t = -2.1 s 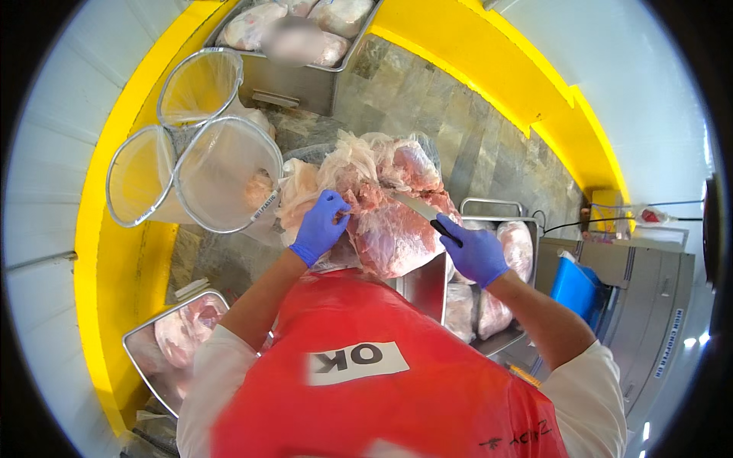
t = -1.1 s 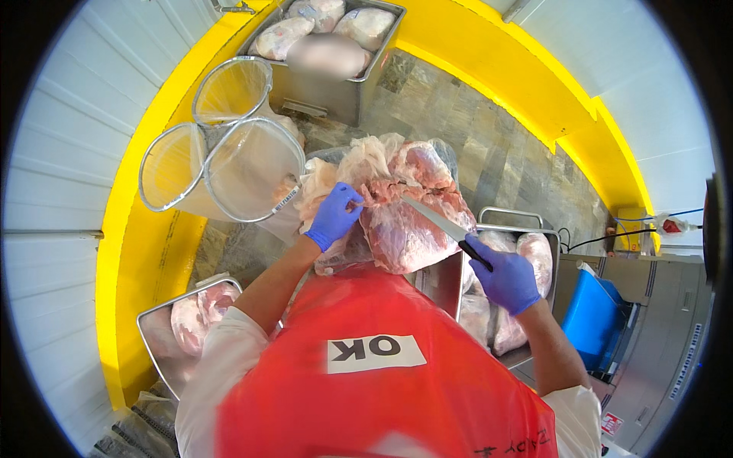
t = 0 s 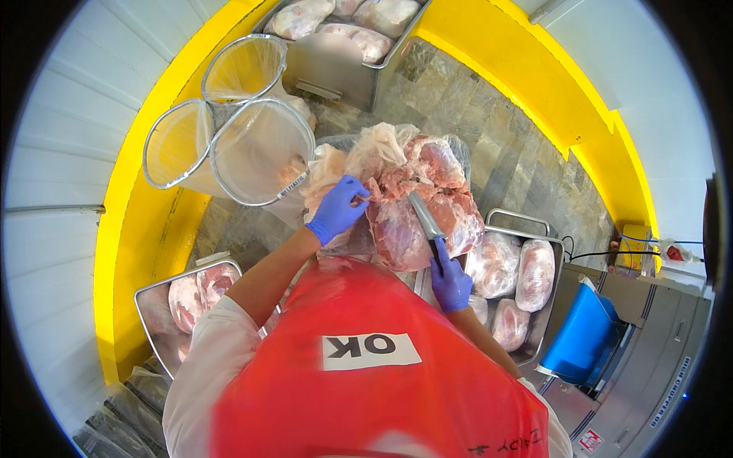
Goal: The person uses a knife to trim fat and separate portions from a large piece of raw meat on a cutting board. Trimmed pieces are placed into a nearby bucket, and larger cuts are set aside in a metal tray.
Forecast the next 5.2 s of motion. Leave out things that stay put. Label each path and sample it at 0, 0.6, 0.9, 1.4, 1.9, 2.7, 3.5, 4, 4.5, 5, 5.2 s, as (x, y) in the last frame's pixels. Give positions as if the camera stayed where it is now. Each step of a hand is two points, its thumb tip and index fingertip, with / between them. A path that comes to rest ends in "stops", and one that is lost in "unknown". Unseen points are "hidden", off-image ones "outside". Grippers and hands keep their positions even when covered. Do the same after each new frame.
black-handled knife: (431, 227) (440, 238) (446, 238) (452, 249) (461, 263) (453, 262) (456, 231) (443, 207) (426, 209) (436, 230) (432, 222)
crumpled clear plastic wrap: (349, 172) (345, 186) (336, 188) (339, 186) (337, 193) (336, 167) (334, 187) (332, 182) (337, 185) stops
left hand: (367, 205)/(365, 196) (371, 153)/(377, 147) (332, 148)/(333, 137) (388, 170)/(391, 155) (368, 176)/(361, 174) (410, 165)/(405, 167) (368, 170)/(359, 149) (364, 177)/(359, 175) (360, 177)/(359, 174) (354, 167)/(354, 166) (353, 167)/(354, 166)
right hand: (432, 261)/(438, 238) (444, 279)/(452, 258) (446, 284)/(458, 261) (454, 294)/(464, 271) (463, 310)/(474, 287) (456, 306)/(466, 283) (481, 270)/(478, 246) (477, 227)/(472, 218) (446, 234)/(447, 223) (444, 265)/(447, 241) (448, 254)/(446, 230)

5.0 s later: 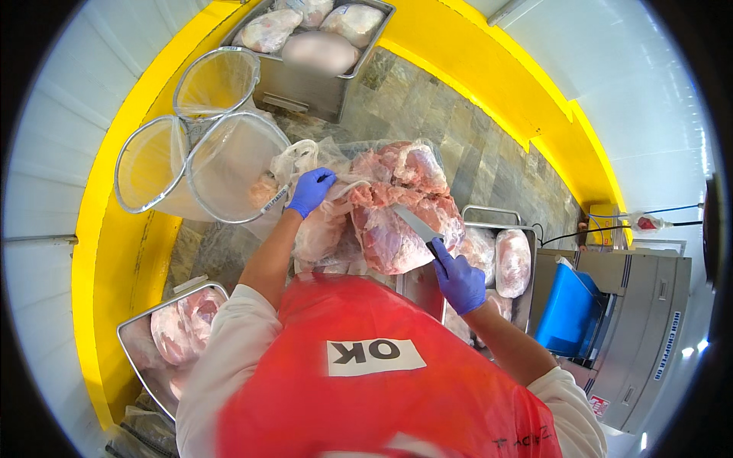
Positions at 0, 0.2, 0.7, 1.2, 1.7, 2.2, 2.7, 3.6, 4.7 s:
black-handled knife: (424, 231) (421, 224) (426, 218) (425, 208) (408, 209) (414, 205) (405, 191) (435, 229) (412, 217)
left hand: (333, 178)/(333, 177) (332, 178)/(332, 177) (337, 180)/(337, 179) (338, 182)/(339, 180) (338, 187)/(338, 185) (401, 263)/(409, 250) (410, 266)/(418, 257) (375, 268)/(379, 252) (392, 264)/(385, 258)
right hand: (435, 264)/(436, 240) (440, 252)/(436, 230) (455, 241)/(451, 226) (452, 228)/(449, 214) (427, 228)/(429, 221) (435, 229)/(435, 218) (427, 190)/(432, 187) (463, 260)/(453, 241) (439, 250)/(429, 228)

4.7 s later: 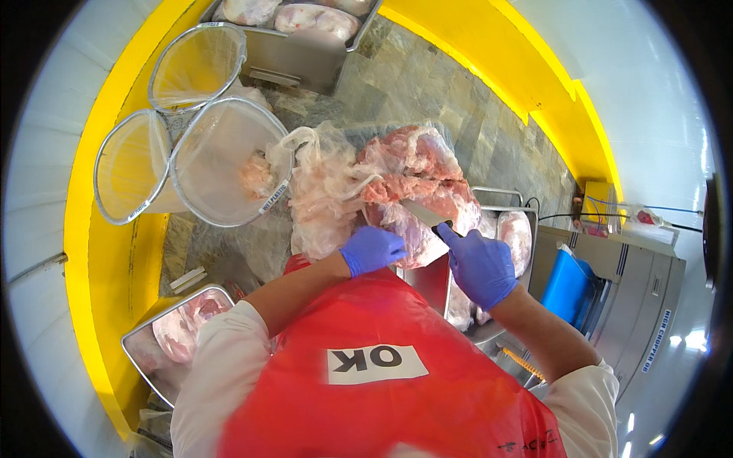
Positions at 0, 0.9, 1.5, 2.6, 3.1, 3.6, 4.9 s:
black-handled knife: (431, 219) (409, 167) (465, 227) (443, 224) (439, 230) (430, 232) (450, 248)
left hand: (403, 260)/(396, 252) (424, 257)/(437, 241) (362, 161)/(349, 137) (359, 157)/(352, 153) (372, 170)/(356, 174) (293, 168)/(283, 176) (356, 200)/(350, 173)
right hand: (458, 254)/(449, 231) (427, 154)/(422, 152) (493, 269)/(488, 248) (461, 256)/(456, 235) (455, 264)/(451, 244) (441, 271)/(442, 250) (459, 294)/(465, 271)

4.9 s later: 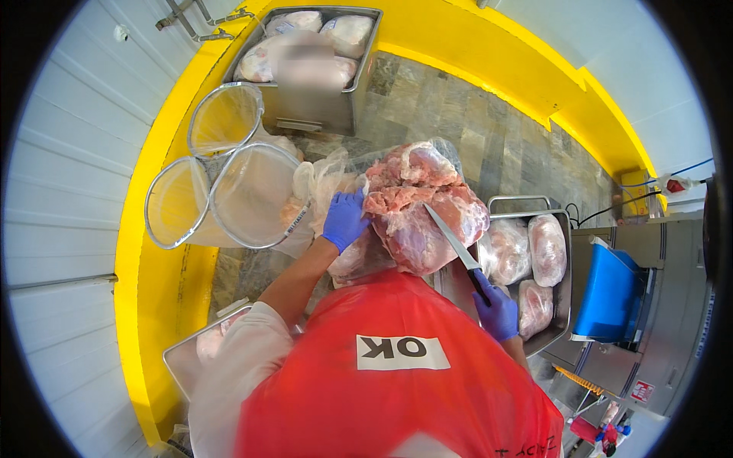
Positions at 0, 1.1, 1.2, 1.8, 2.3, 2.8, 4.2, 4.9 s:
black-handled knife: (460, 251) (467, 266) (461, 265) (413, 236) (407, 229) (411, 220) (444, 222) (433, 228)
crumpled clear plastic wrap: (337, 206) (335, 212) (337, 218) (341, 225) (337, 222) (341, 220) (338, 220) (331, 222)
left hand: (370, 218)/(362, 194) (328, 205)/(329, 206) (325, 203)/(329, 205) (336, 200)/(341, 202) (341, 203)/(344, 207) (340, 202)/(343, 206) (335, 208)/(327, 204) (368, 207)/(361, 202)
right hand: (476, 296)/(478, 271) (491, 307)/(488, 284) (485, 300)/(477, 276) (448, 274)/(441, 250) (441, 260)/(426, 238) (458, 248)/(440, 231) (470, 246)/(459, 229) (472, 253)/(458, 231)

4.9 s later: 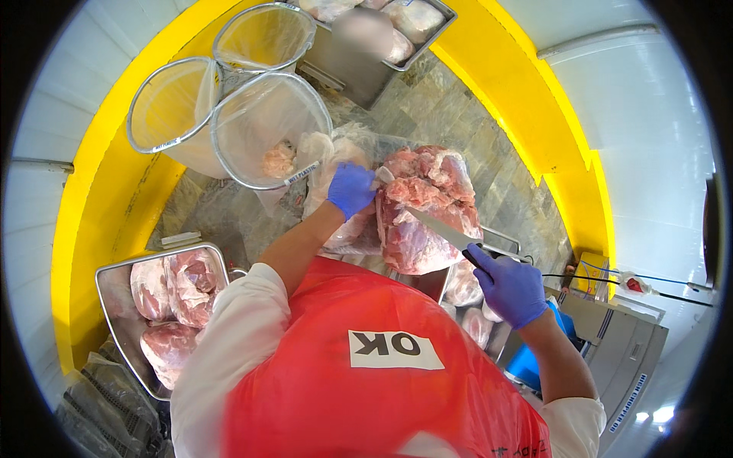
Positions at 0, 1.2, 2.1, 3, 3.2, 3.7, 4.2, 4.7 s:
black-handled knife: (452, 237) (457, 244) (484, 269) (449, 319) (440, 317) (473, 238) (442, 193) (449, 148)
crumpled clear plastic wrap: (339, 189) (340, 188) (249, 96) hidden hidden hidden hidden hidden
left hand: (374, 187)/(368, 179) (348, 210)/(346, 170) (206, 98)/(216, 73) (316, 180)/(308, 165) (309, 180)/(303, 163) (298, 221)/(285, 200) (285, 270)/(265, 249) (362, 220)/(325, 193)
right hand: (480, 273)/(473, 249) (477, 286)/(479, 257) (471, 291)/(480, 280) (437, 329)/(433, 330) (424, 329)/(418, 330) (463, 260)/(462, 259) (440, 207)/(443, 199) (444, 180)/(447, 166)

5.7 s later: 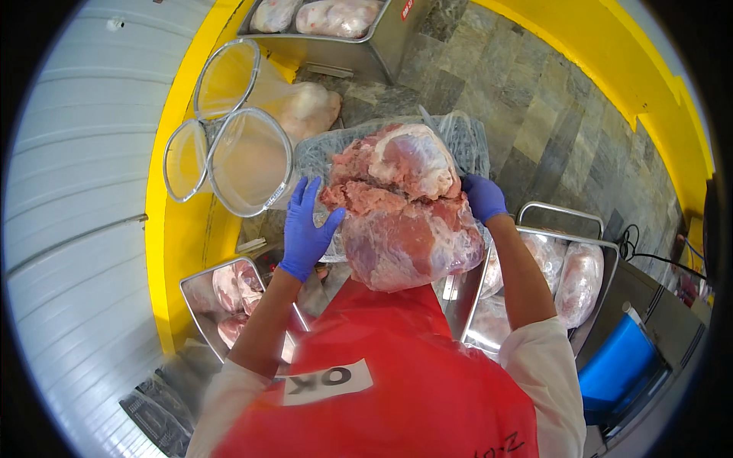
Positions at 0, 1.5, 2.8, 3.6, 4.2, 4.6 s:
black-handled knife: (447, 155) (458, 223) (446, 239) (461, 267) (464, 277) (462, 270)
left hand: (340, 212)/(318, 178) (341, 203)/(333, 186) (374, 188)/(367, 182) (396, 191)/(382, 183) (332, 169)/(330, 174) (307, 210)/(306, 195)
right hand: (463, 189)/(466, 188) (491, 258)/(494, 245) (468, 285)/(480, 263) (471, 313)/(485, 295) (477, 324)/(491, 304) (475, 320)/(489, 299)

